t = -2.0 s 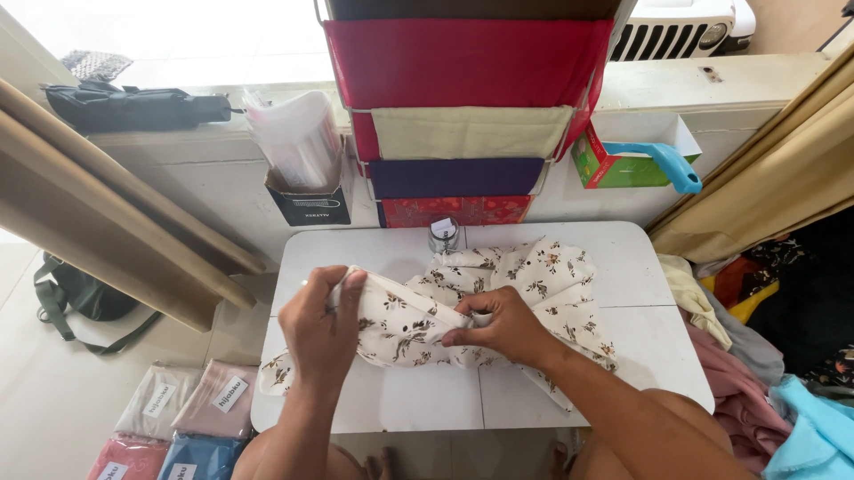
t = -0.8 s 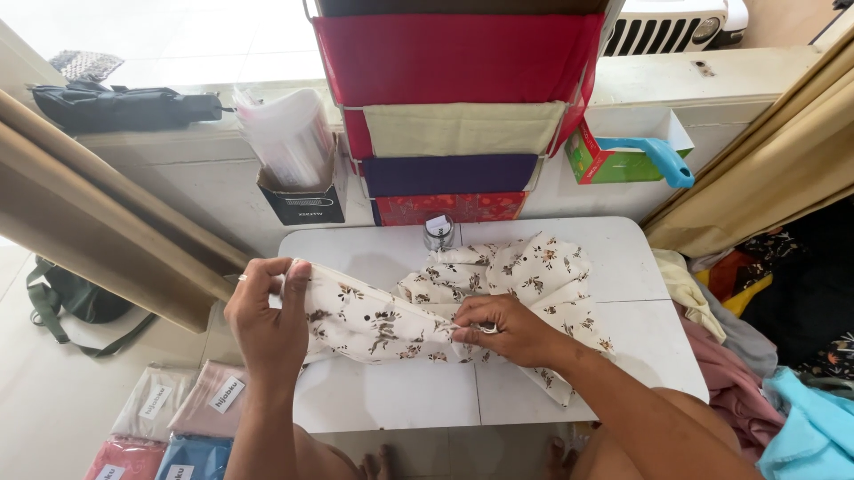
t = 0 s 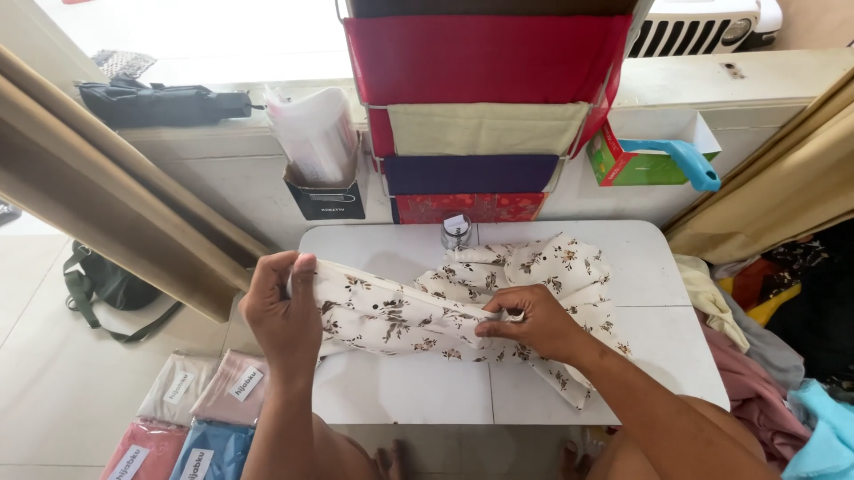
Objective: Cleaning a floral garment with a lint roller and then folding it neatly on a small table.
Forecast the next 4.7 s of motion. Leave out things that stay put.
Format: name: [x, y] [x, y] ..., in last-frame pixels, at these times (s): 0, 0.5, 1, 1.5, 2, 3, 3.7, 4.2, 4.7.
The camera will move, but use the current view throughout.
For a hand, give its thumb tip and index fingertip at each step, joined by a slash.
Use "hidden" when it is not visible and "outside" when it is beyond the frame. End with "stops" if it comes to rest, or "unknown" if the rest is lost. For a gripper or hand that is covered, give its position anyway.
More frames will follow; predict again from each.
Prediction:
white floral garment: [456, 307] [480, 325] [487, 335] [482, 315] [481, 317] [472, 297] [465, 295] [465, 297] [461, 314]
left hand: [310, 254]/[313, 262] [455, 335]/[443, 337] [502, 313]/[497, 314] [265, 258]/[272, 262] [107, 295]/[116, 294] [474, 326]/[477, 332] [470, 326]/[478, 331] [472, 330]/[470, 323] [422, 292]/[423, 293]
right hand: [478, 331]/[481, 330] [488, 314]/[503, 261] [497, 327]/[503, 298] [644, 273]/[643, 253] outside/[843, 242] [488, 330]/[485, 322] [480, 335]/[480, 329] [482, 347]/[471, 321] [499, 390]/[499, 358]

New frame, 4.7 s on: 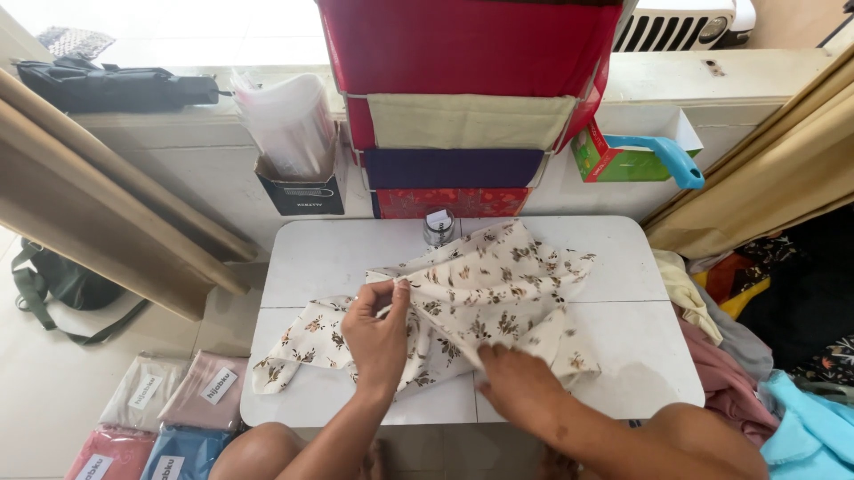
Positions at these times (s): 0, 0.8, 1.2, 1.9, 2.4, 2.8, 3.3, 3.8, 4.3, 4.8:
white floral garment: [447, 309] [439, 330] [384, 356] [382, 409] [372, 367] [351, 406] [350, 408] [357, 408] [361, 409] [366, 412]
left hand: [407, 287]/[407, 289] [454, 426]/[453, 418] [111, 346]/[99, 357] [24, 255]/[18, 256] [76, 263]/[70, 266] [73, 272]/[70, 268] [85, 283]/[83, 281] [112, 281]/[111, 279] [92, 290]/[90, 285] [107, 291]/[102, 288]
right hand: [484, 385]/[485, 353] [490, 387]/[500, 372] [534, 342]/[545, 318] [637, 462]/[649, 417] [651, 351]/[653, 335] outside outside/[695, 474] outside outside/[695, 478] outside

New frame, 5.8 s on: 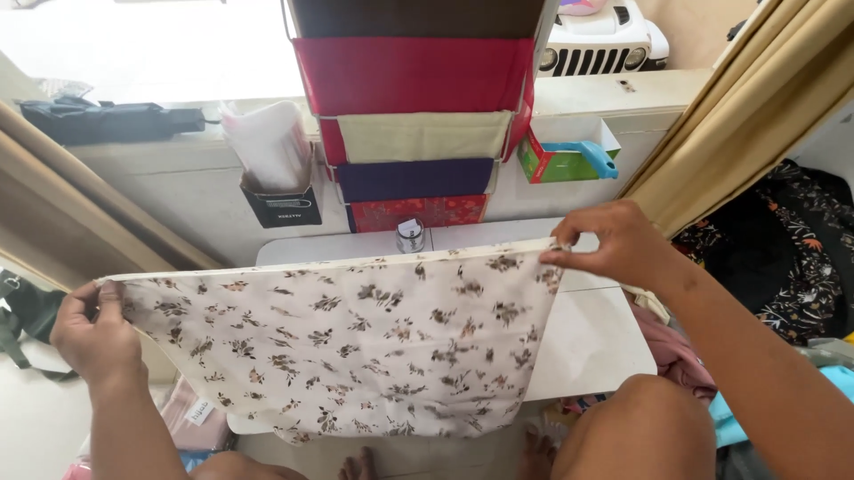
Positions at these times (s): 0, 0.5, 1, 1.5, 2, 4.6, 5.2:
white floral garment: [354, 344] [349, 344] [386, 379] [418, 408] [408, 311] [411, 260] [409, 200]
left hand: [109, 286]/[108, 285] [112, 277]/[108, 274] [116, 329]/[128, 315] [116, 378]/[123, 386] [189, 196]/[186, 192] [129, 132]/[130, 118] unknown
right hand: [549, 264]/[567, 253] [553, 269]/[554, 259] [618, 313]/[616, 316] [735, 366]/[734, 352] [634, 170]/[641, 155] [682, 94]/[684, 83] [772, 146]/[782, 113]

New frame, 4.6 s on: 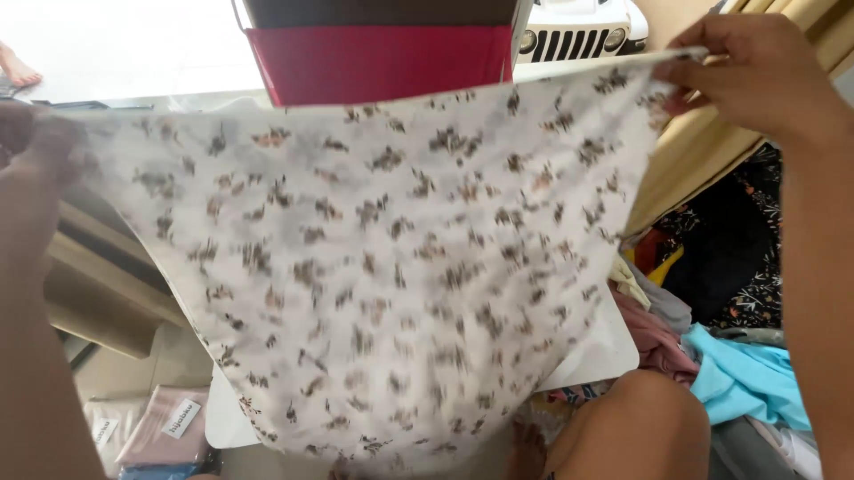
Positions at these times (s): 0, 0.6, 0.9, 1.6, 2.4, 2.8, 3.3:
white floral garment: [387, 260] [384, 192] [404, 334] [408, 366] [404, 335] [401, 333] [398, 324]
right hand: [671, 73]/[673, 61] [761, 128]/[772, 93] [708, 372]/[697, 364] [576, 447]/[566, 442] [476, 294]/[495, 256] [471, 291]/[500, 255] [477, 286]/[503, 248]

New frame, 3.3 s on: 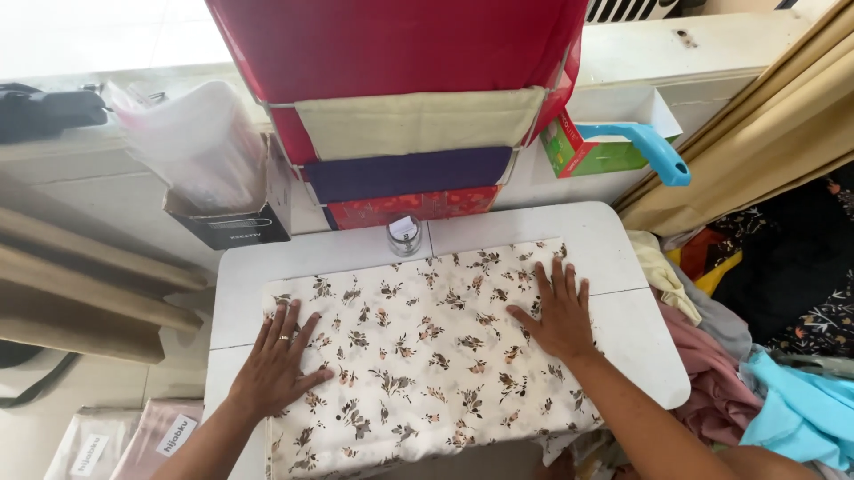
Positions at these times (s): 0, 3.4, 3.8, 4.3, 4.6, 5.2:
white floral garment: [420, 353] [439, 360] stops
blue lint roller: [623, 132] [556, 258] [541, 263] [515, 275] [462, 283] [363, 309]
left hand: [331, 372]/[313, 314] [364, 369]/[348, 391] [309, 366]/[319, 312] [316, 353]/[313, 313] [312, 347]/[308, 306] [273, 337]/[269, 302]
right hand: [511, 310]/[541, 264] [595, 254]/[569, 242] [590, 257]/[558, 247] [553, 266]/[521, 259] [497, 278]/[468, 271] [376, 302]/[357, 296]

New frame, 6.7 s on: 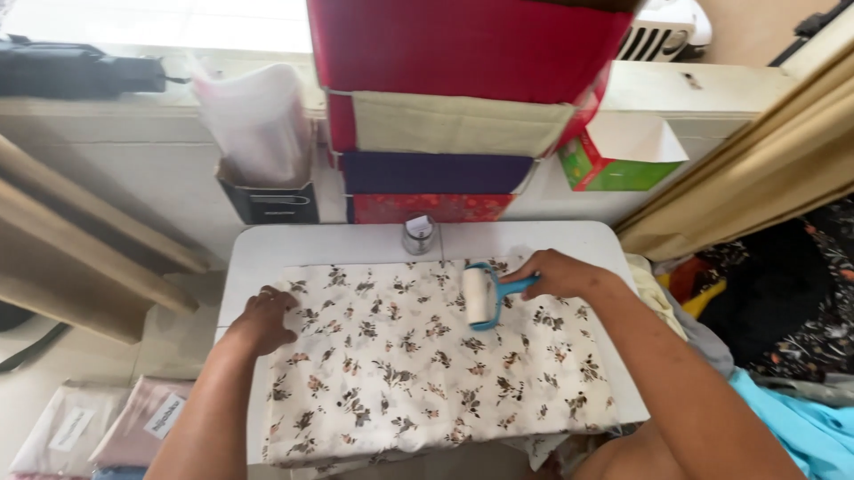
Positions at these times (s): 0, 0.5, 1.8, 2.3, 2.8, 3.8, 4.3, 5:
blue lint roller: [488, 293] [574, 295] [346, 329] [529, 333] [556, 331] [285, 381] [420, 367] [611, 359]
left hand: [291, 338]/[294, 306] [291, 335]/[291, 304] [279, 349]/[286, 309] [277, 350]/[290, 306] [278, 342]/[287, 308] [260, 348]/[270, 315] [280, 361]/[287, 327] [281, 354]/[286, 327]
right hand: [524, 301]/[504, 283] [604, 295]/[584, 282] [383, 334]/[360, 319] [568, 340]/[544, 323] [591, 337]/[568, 323] [329, 383]/[301, 367] [460, 377]/[438, 361] [665, 366]/[627, 347]

